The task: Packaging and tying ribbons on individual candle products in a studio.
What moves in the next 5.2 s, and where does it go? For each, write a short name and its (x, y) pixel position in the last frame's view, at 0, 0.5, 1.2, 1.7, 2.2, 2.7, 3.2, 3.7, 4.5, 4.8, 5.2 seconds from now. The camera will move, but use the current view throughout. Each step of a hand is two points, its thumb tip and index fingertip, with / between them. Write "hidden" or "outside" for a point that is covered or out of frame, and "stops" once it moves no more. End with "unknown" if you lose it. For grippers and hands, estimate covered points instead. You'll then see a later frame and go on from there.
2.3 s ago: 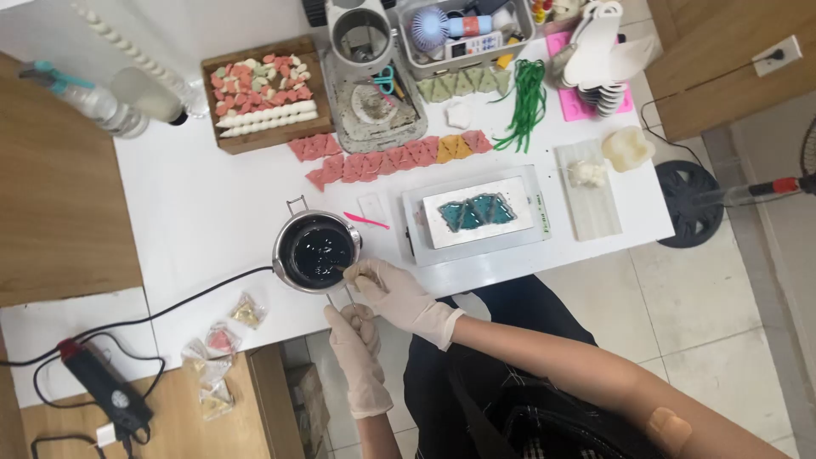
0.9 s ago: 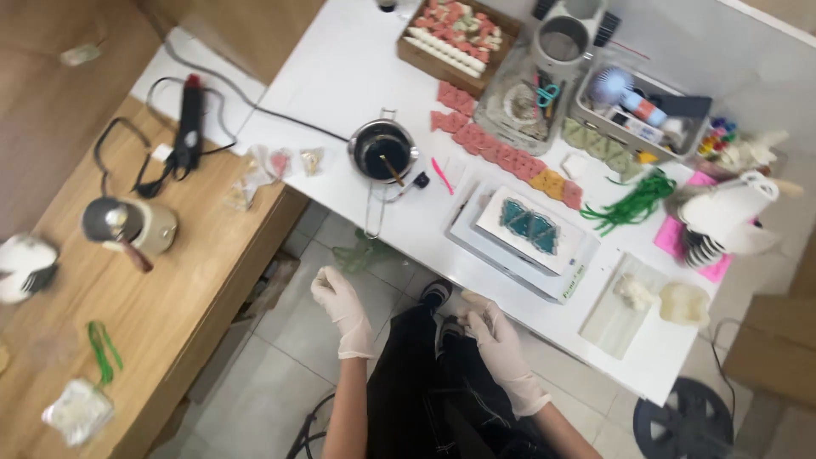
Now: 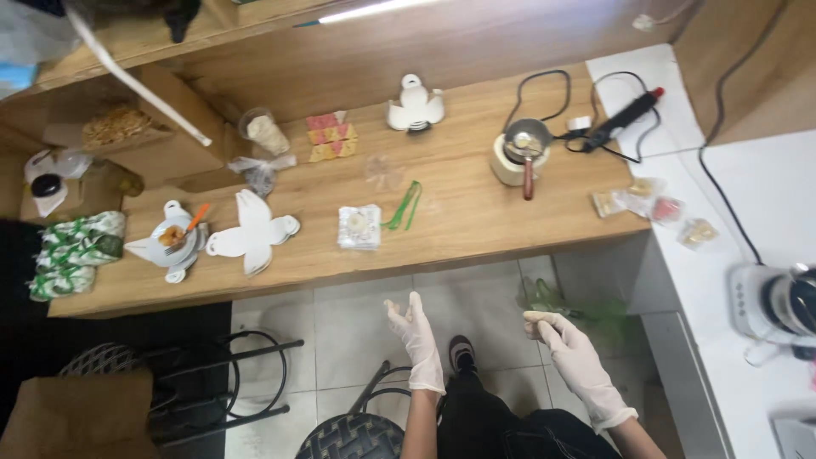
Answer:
green leaf-print favor box: (102, 249) (102, 249) (102, 249) (102, 249) (149, 262) (150, 259) (163, 258) (165, 230) (311, 210) (348, 195) (318, 193)
green leaf-print favor box: (107, 226) (107, 226) (107, 226) (107, 226) (128, 228) (140, 229) (156, 229) (149, 202) (331, 184) (371, 171) (341, 169)
pair of ribbon-tied leaf-print favor boxes: hidden hidden hidden (130, 243) (160, 250) (169, 251) (183, 255) (188, 236) (341, 227) (375, 216) (346, 203)
left hand: (413, 295)/(386, 301) (325, 313)/(301, 321) (174, 312)/(160, 313) (143, 260)/(107, 246) (175, 264)/(159, 243) (176, 272)/(160, 241) (194, 271)/(173, 258) (191, 250)/(177, 236) (345, 237)/(322, 219) (375, 225)/(356, 199) (348, 212)/(327, 193)
right hand: (541, 326)/(527, 319) (418, 270)/(408, 270) (283, 227)/(276, 221) (162, 256)/(154, 238) (171, 259)/(151, 238) (178, 265)/(163, 240) (189, 266)/(174, 247) (186, 246)/(167, 220) (345, 241)/(331, 209) (369, 226)/(367, 194) (350, 218)/(340, 189)

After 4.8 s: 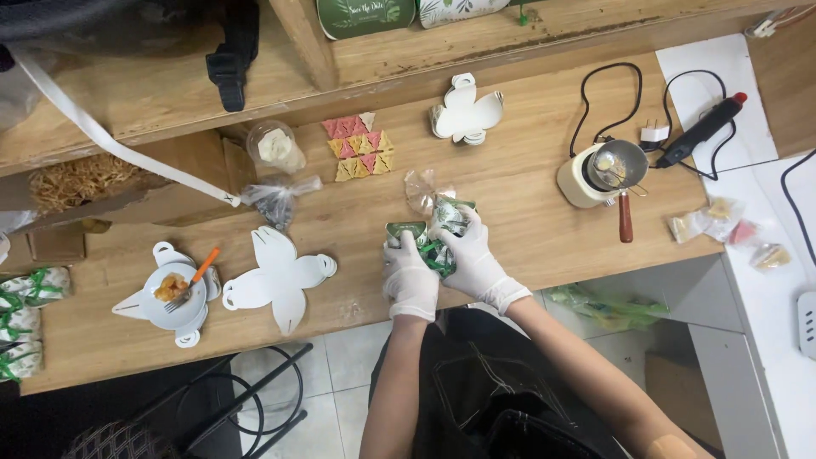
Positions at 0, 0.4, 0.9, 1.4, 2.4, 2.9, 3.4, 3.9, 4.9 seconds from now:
green leaf-print favor box: (404, 236) (345, 223) (344, 251) (348, 249) (477, 258) (476, 252) (463, 256) (459, 253) (455, 248)
green leaf-print favor box: (451, 214) (383, 194) (371, 190) (377, 193) (393, 185) stops
pair of ribbon-tied leaf-print favor boxes: (435, 255) (374, 226) (348, 216) (358, 208) stops
green ribbon: hidden hidden hidden (368, 245) (463, 249) (468, 253) (461, 253) (462, 248) (464, 231)
left hand: (432, 264)/(408, 235) (381, 240)/(349, 216) (358, 239)/(304, 203) (365, 263)/(325, 234) (475, 263)/(449, 236) (487, 280)/(464, 225) (475, 274)/(460, 226) (466, 262)/(465, 230) (451, 264)/(457, 227)
right hand: (434, 273)/(431, 234) (389, 250)/(371, 213) (381, 244)/(366, 193) (385, 206)/(377, 162) (519, 213)/(515, 207) (496, 260)/(496, 242) (480, 258)/(485, 251) (477, 257)/(481, 252) (481, 223)/(487, 219)

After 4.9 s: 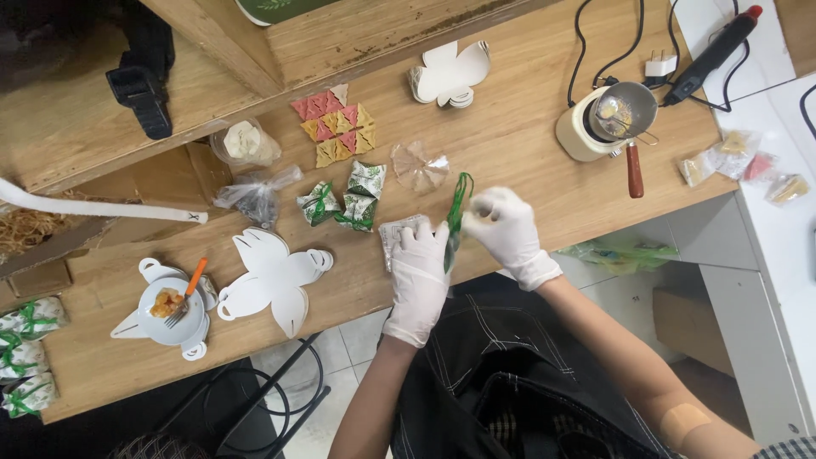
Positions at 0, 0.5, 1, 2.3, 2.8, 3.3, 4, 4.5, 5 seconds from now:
green leaf-print favor box: (442, 247) (346, 250) (403, 242) (513, 215) (519, 214) (522, 216) (522, 220) (513, 219) (513, 219)
left hand: (442, 262)/(443, 222) (371, 263)/(323, 234) (424, 257)/(381, 219) (523, 230)/(499, 213) (509, 229)/(503, 214) (514, 231)/(512, 209) (509, 212)/(501, 206) (523, 236)/(512, 225) (520, 232)/(510, 223)
right hand: (469, 215)/(474, 210) (484, 254)/(485, 247) (465, 179)/(462, 164) (517, 214)/(522, 205) (521, 220)/(518, 208) (527, 218)/(522, 211) (529, 216)/(523, 208) (530, 219)/(528, 213) (529, 225)/(524, 207)

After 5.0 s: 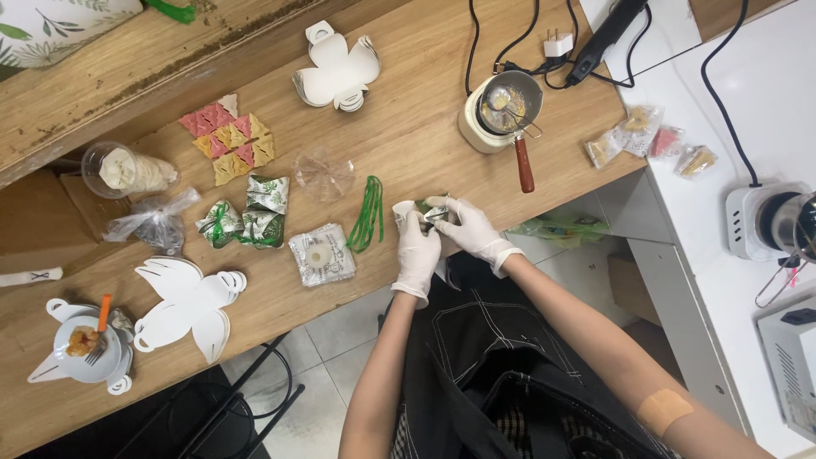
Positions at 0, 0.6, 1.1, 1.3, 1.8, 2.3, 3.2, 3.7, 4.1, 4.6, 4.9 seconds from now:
green leaf-print favor box: (428, 214) (428, 214) (435, 216) (437, 214) (439, 222) (450, 221) (447, 248) stops
clump of shredded paper filler: hidden (426, 220) (417, 210) (413, 206) (410, 214) (441, 222) (354, 257) outside hidden hidden hidden
pale candle in clear wrapper: hidden hidden hidden hidden (438, 210) (448, 203) (397, 184) (321, 218) (319, 235) (451, 215) (495, 199)
left hand: (434, 227)/(424, 219) (422, 227)/(405, 211) (437, 244)/(415, 195) (444, 225)/(413, 192) (439, 223)/(414, 213) (434, 227)/(425, 211) (343, 271)/(337, 255) outside outside (134, 326)/(123, 316) (444, 252)/(439, 241)
right hand: (437, 221)/(433, 203) (448, 204)/(450, 204) (462, 215)/(452, 202) (453, 219)/(437, 193) (432, 228)/(450, 212) (462, 198)/(456, 200) (414, 184)/(390, 185) (329, 226)/(317, 220) (335, 247)/(323, 242) (467, 229)/(448, 205) (512, 207)/(493, 190)

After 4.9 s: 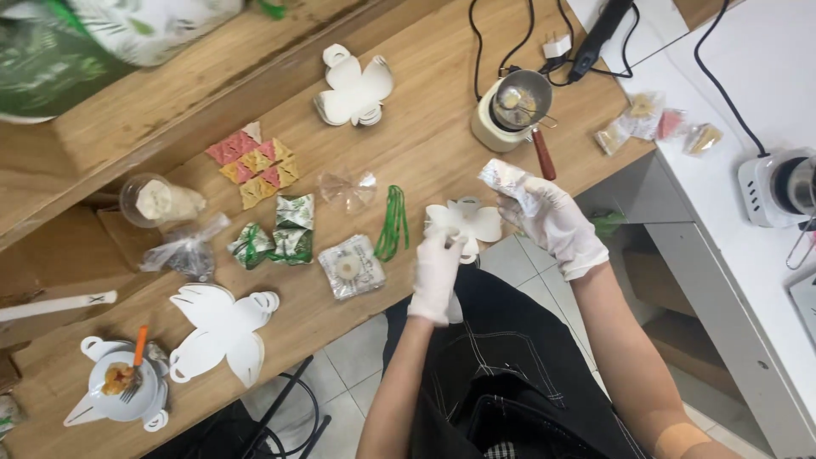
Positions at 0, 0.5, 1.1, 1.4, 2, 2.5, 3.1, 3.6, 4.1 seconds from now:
green leaf-print favor box: (463, 227) (451, 220) (455, 233) (455, 233) (455, 233) (476, 211) (395, 99) (343, 90) (342, 69)
green leaf-print favor box: (294, 212) (294, 212) (294, 212) (294, 212) (294, 212) (294, 212) (294, 212) (294, 212) (281, 199)
pale candle in clear wrapper: (506, 180) (520, 185) (452, 217) (408, 215) (552, 223) (580, 138) (569, 128) stops
left hand: (463, 241)/(456, 232) (457, 217)/(456, 211) (308, 303)/(303, 299) outside (314, 299)/(300, 292) (449, 214)/(415, 197) (340, 136)/(340, 127) (307, 98)/(299, 98) (284, 189)/(253, 173)
right hand: (525, 182)/(502, 171) (540, 184)/(504, 179) (462, 214)/(447, 213) (430, 216)/(424, 217) (559, 231)/(555, 226) (587, 142)/(587, 144) (601, 177)/(619, 172) (510, 230)/(507, 221) (450, 210)/(444, 196)

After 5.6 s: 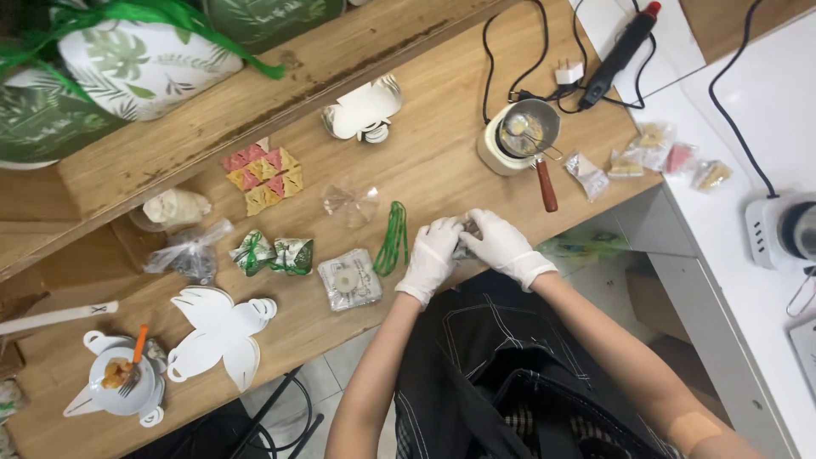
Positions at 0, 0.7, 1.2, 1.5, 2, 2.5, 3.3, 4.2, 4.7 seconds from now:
green leaf-print favor box: (464, 238) (452, 225) (457, 231) (453, 228) (459, 230) (459, 224) (450, 231) (458, 232) (447, 228)
left hand: (461, 253)/(464, 225) (472, 237)/(449, 222) (472, 237)/(453, 225) (457, 237)/(445, 229) (469, 235)/(456, 225) (458, 248)/(452, 222) (461, 240)/(449, 231) (461, 253)/(451, 207) (486, 263)/(445, 201)
right hand: (461, 240)/(464, 225) (461, 232)/(464, 226) (464, 232)/(464, 207) (463, 234)/(463, 208) (462, 234)/(458, 220) (485, 229)/(467, 211) (464, 236)/(465, 231) (491, 240)/(483, 220) (477, 234)/(475, 224)

